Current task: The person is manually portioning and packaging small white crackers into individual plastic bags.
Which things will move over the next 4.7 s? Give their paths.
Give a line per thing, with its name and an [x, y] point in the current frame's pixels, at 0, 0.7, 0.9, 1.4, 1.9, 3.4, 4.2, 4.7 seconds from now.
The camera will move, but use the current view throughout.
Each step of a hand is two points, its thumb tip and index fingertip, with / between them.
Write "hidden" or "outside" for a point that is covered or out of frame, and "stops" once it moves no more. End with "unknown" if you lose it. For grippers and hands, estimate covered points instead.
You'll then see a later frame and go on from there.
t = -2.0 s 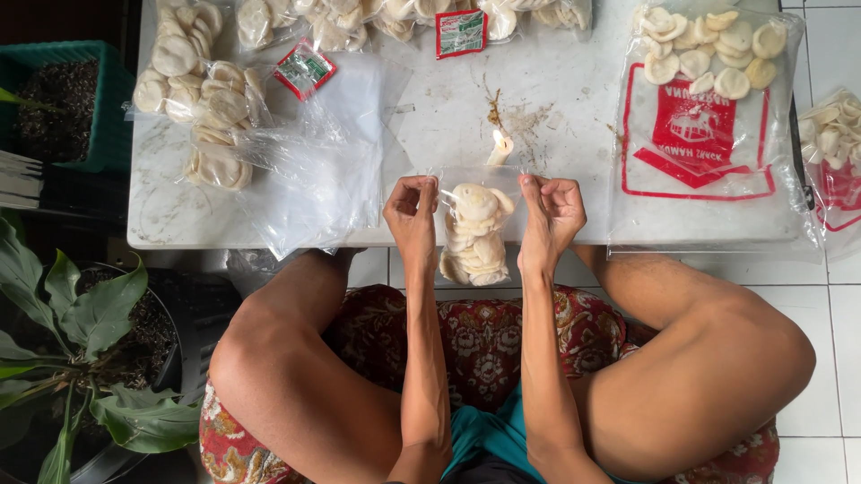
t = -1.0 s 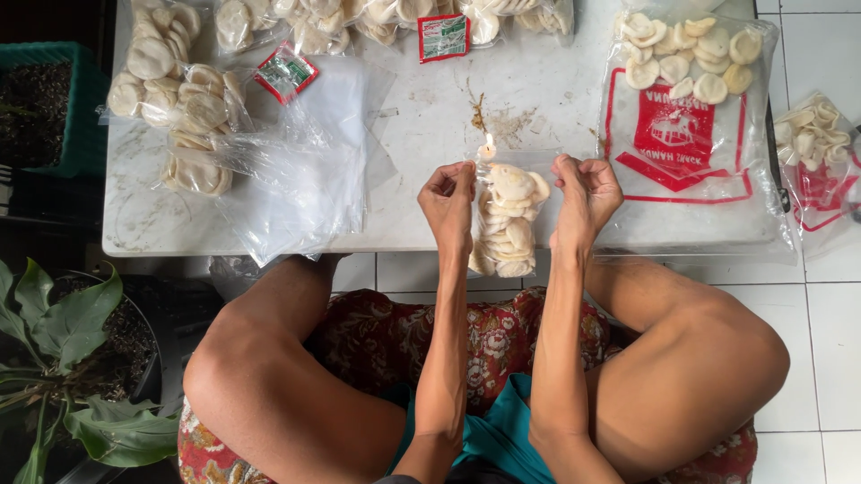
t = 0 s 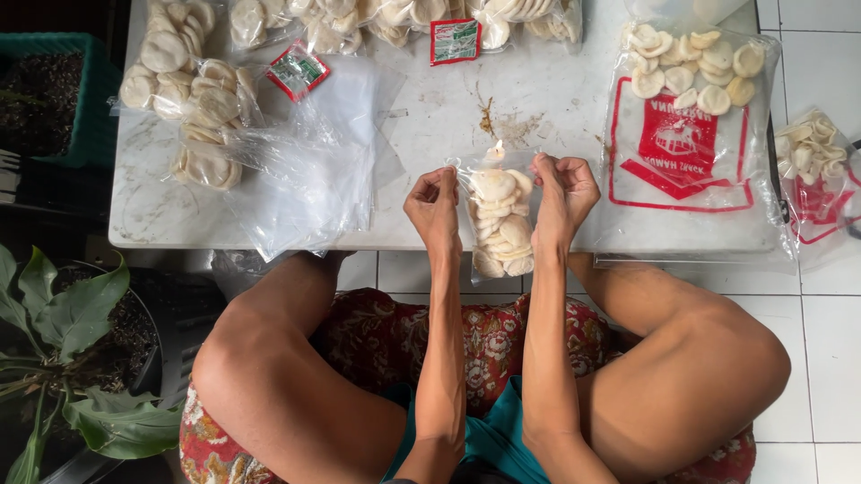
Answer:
small clear plastic bag of white crackers: [500, 219] [436, 241] [438, 249] [459, 256] [454, 281] [454, 336] [458, 335] [488, 286]
left hand: [453, 170]/[454, 173] [384, 198]/[390, 199] [392, 213]/[399, 216] [413, 229]/[420, 232] [403, 261]/[411, 260] [413, 307]/[421, 305] [428, 308]/[439, 305] [451, 247]/[457, 251]
right hand: [539, 158]/[555, 170] [479, 199]/[493, 219] [498, 224]/[511, 244] [507, 263]/[515, 217] [497, 269]/[500, 262] [456, 326]/[451, 311] [435, 325]/[422, 300] [508, 261]/[506, 248]

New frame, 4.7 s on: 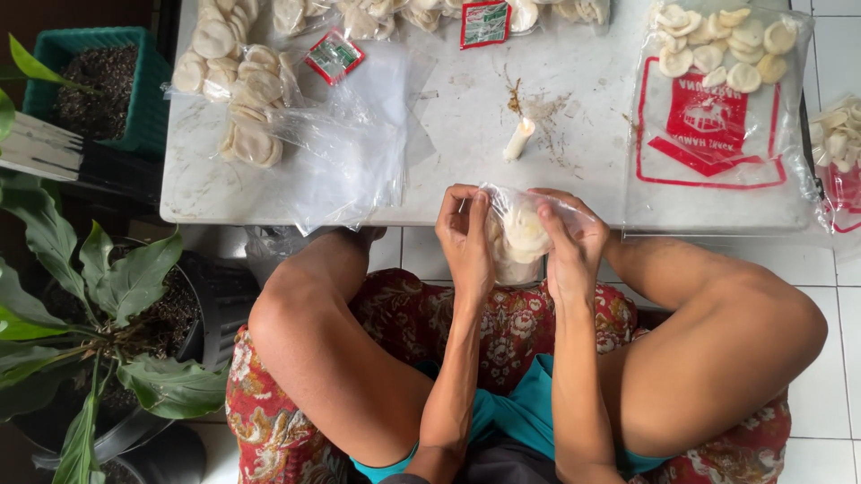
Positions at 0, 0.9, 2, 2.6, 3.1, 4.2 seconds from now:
small clear plastic bag of white crackers: [519, 234] [533, 196] [542, 193] [570, 195] [529, 192] [543, 189]
left hand: [485, 195]/[490, 199] [501, 138]/[507, 144] [511, 135]/[517, 138] [543, 137]/[549, 143] [495, 135]/[499, 137] [509, 135]/[513, 138]
right hand: [540, 208]/[537, 199] [558, 135]/[554, 143] [571, 131]/[567, 141] [606, 137]/[600, 148] [554, 132]/[551, 140] [571, 133]/[568, 139]

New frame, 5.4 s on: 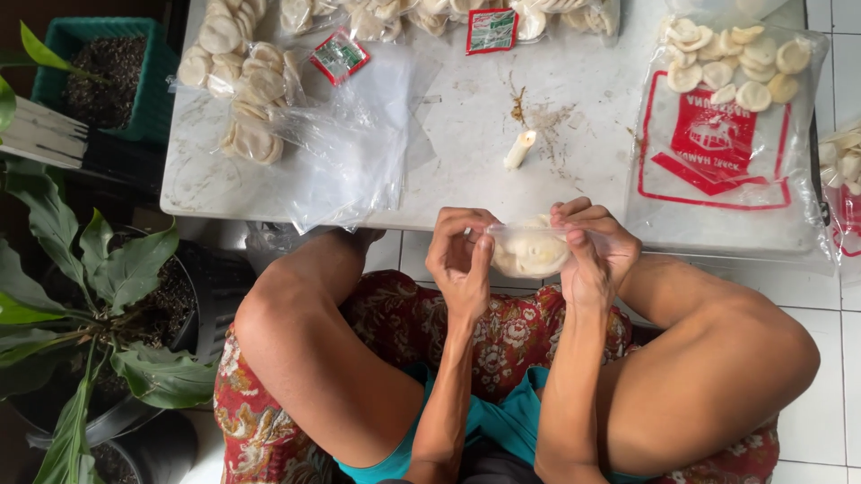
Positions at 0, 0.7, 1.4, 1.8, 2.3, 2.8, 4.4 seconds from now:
small clear plastic bag of white crackers: [530, 250] [523, 279] [519, 278] [516, 273] [530, 273] [541, 269] [531, 261]
left hand: [491, 229]/[492, 222] [495, 273]/[492, 267] [481, 263]/[481, 261] [484, 296]/[452, 230] [344, 426]/[389, 425] [400, 266]/[383, 254] outside
right hand: [568, 232]/[563, 227] [559, 266]/[559, 262] [556, 261]/[557, 259] [551, 261]/[552, 258] [567, 250]/[571, 251] [583, 243]/[581, 247] [573, 236]/[570, 242]

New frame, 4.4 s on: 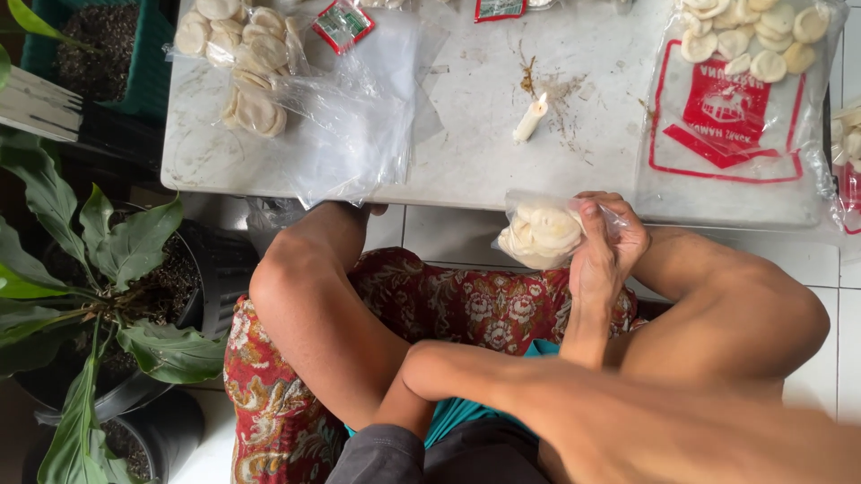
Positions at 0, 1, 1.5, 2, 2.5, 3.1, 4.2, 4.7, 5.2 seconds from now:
small clear plastic bag of white crackers: [542, 231] [496, 295] [522, 250] [512, 193] [497, 171] [493, 178] [492, 180] [482, 180] [482, 186]
left hand: outside [459, 304]/[501, 224] [484, 273]/[490, 205] [489, 155]/[487, 170] [465, 140]/[474, 146] [460, 153]/[468, 160] [457, 162]/[465, 168] [439, 157]/[449, 163] [439, 157]/[447, 164]
right hand: [585, 205]/[582, 211] [569, 239]/[545, 210] [572, 222]/[564, 216] [603, 157]/[591, 160] [547, 162]/[548, 158] [548, 165]/[546, 161] [548, 168]/[550, 167] [567, 162]/[565, 160] [538, 168]/[538, 170]

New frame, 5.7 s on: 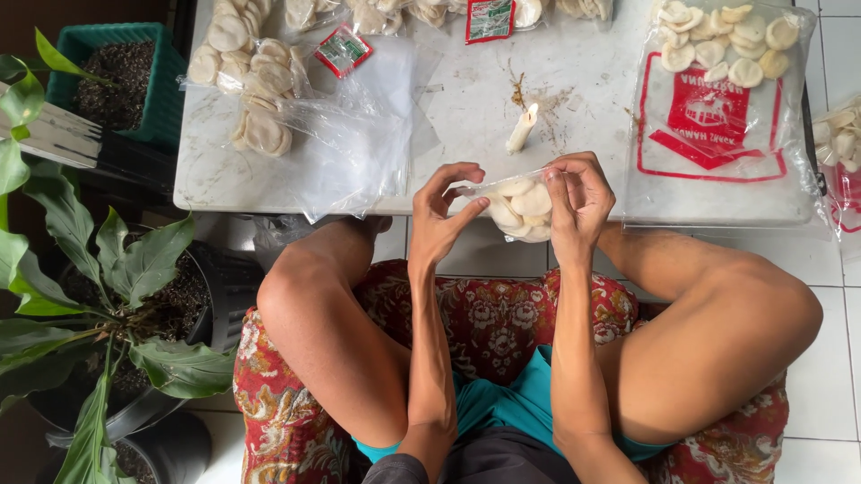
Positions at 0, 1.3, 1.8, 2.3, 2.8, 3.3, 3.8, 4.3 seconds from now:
small clear plastic bag of white crackers: [519, 207] [466, 197] [463, 200] [461, 200] [457, 197] [457, 202] [450, 203] [446, 202]
left hand: [494, 199]/[480, 166] [465, 187]/[464, 178] [479, 197]/[460, 187] [459, 175]/[452, 161] [441, 142]/[430, 132] [447, 146]/[427, 122] [447, 148]/[408, 120] [438, 149]/[391, 128]
right hand: [552, 166]/[546, 172] [452, 174]/[471, 174] [472, 171]/[473, 188] [479, 180]/[477, 187] [478, 179]/[474, 186] [461, 171]/[469, 179] [458, 164]/[469, 165] [450, 167]/[464, 155]

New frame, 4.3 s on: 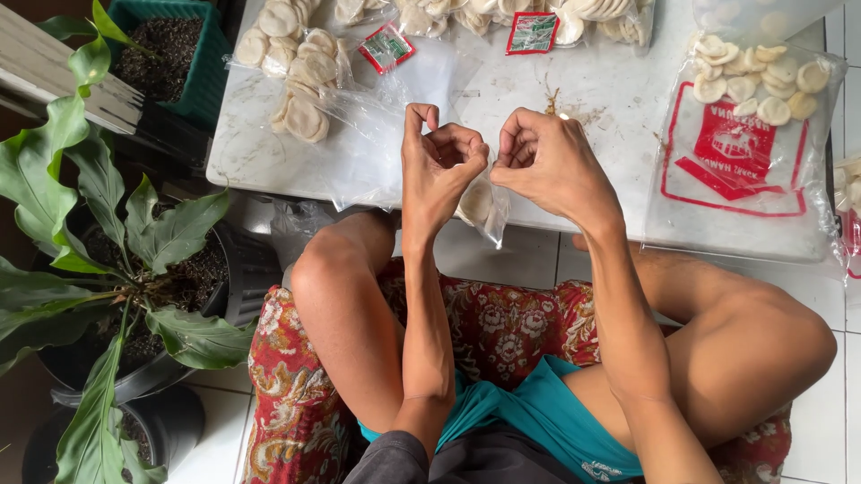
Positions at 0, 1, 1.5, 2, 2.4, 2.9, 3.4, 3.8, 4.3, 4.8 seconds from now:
small clear plastic bag of white crackers: [482, 203] [490, 211] [487, 214] [485, 216] [482, 219] [482, 218] [485, 218] [484, 214] [486, 238] [483, 248]
left hand: [482, 151]/[440, 125] [490, 185]/[462, 151] [487, 198]/[454, 153] [481, 193]/[443, 154] [481, 198]/[449, 155] [489, 213]/[462, 177] [485, 239]/[470, 196] [479, 245]/[461, 200] [484, 196]/[457, 170] [482, 212]/[465, 188]
right hand: [489, 169]/[504, 160] [513, 183]/[513, 182] [518, 180]/[499, 191] [497, 204]/[498, 203] [495, 215]/[504, 225] [491, 221]/[501, 214] [500, 228]/[504, 211] [511, 228]/[508, 211] [510, 245]/[499, 232] [502, 222]/[503, 212]

